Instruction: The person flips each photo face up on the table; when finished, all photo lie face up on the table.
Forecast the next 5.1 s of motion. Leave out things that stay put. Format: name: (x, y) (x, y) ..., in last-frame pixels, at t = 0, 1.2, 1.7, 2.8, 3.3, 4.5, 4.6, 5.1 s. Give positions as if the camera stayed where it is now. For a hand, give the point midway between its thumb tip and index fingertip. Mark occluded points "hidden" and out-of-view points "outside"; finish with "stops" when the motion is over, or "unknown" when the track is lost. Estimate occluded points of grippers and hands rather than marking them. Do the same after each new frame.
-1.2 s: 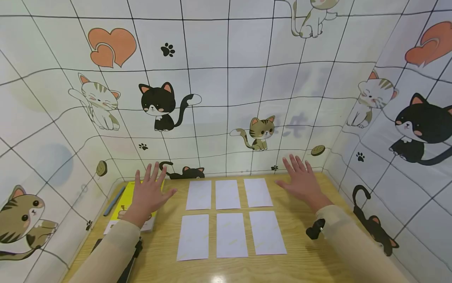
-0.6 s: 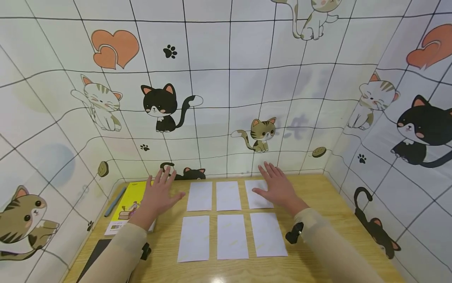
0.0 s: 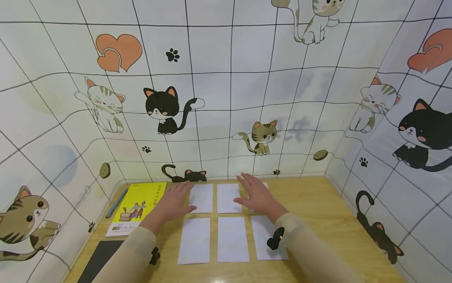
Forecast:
left hand: (197, 195) (203, 203) (205, 204) (203, 205) (204, 206) (203, 202) (203, 202) (204, 198)
right hand: (239, 187) (208, 202) (208, 204) (207, 206) (207, 205) (207, 201) (207, 201) (207, 197)

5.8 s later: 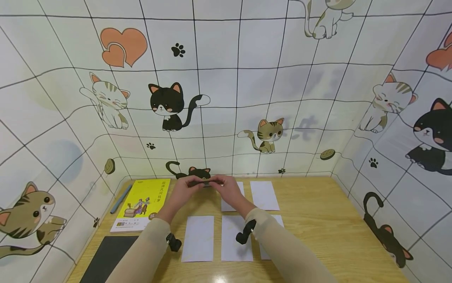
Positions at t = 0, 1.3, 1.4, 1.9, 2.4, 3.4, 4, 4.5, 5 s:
left hand: (207, 184) (208, 186) (209, 188) (209, 192) (198, 186) (196, 182) (200, 187) (196, 178) (195, 180)
right hand: (211, 183) (215, 166) (216, 166) (218, 164) (225, 172) (222, 180) (226, 177) (222, 190) (217, 192)

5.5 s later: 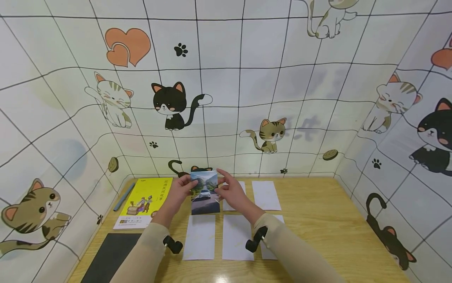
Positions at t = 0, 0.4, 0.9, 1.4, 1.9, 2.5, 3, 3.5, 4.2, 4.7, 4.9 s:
left hand: (199, 182) (197, 179) (197, 182) (199, 183) (197, 185) (197, 188) (198, 190) stops
right hand: (218, 179) (220, 178) (220, 181) (220, 184) (219, 186) (218, 189) (217, 194) (217, 190) (218, 197) (218, 189) (221, 188)

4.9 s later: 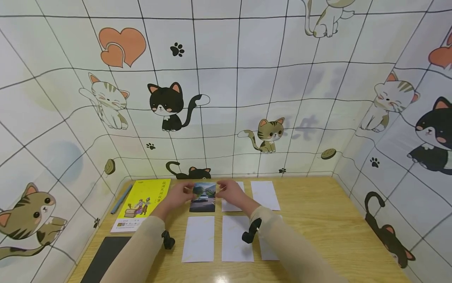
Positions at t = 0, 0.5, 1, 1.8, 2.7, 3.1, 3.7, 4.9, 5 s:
left hand: (199, 191) (215, 193) (228, 201) (235, 205) (236, 204) stops
right hand: (219, 189) (229, 195) (237, 199) (239, 206) stops

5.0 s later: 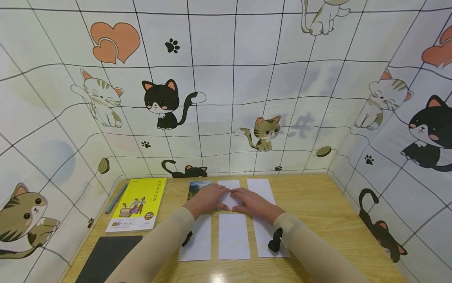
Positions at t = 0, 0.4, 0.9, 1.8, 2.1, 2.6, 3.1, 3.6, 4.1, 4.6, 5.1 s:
dark photo of a food dish: (230, 194) (229, 194) (229, 195) (229, 194) (229, 194) (229, 194) (229, 192) (229, 191) (231, 188) (231, 184) (231, 182)
left hand: (233, 199) (231, 201) (232, 201) (230, 201) (229, 201) (229, 200) (229, 199) (229, 199) (230, 193) (230, 188) (229, 182)
right hand: (234, 202) (233, 202) (233, 202) (233, 200) (233, 199) (233, 201) (232, 201) (232, 199) (238, 193) (238, 186) (238, 181)

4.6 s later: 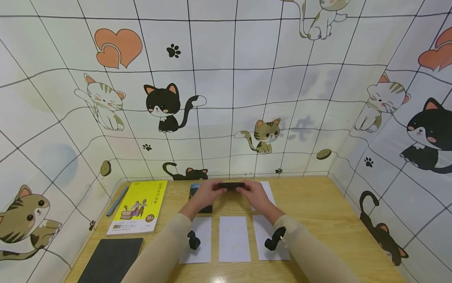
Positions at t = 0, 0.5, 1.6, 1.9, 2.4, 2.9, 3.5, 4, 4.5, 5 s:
dark photo of a food dish: (231, 186) (231, 184) (234, 186) (232, 186) (232, 191) (232, 193) (231, 195) stops
left hand: (230, 190) (230, 184) (224, 177) (222, 178) (221, 184) (222, 187) (224, 189) (224, 193) stops
right hand: (238, 189) (238, 183) (244, 172) (245, 178) (245, 183) (245, 187) (244, 191) stops

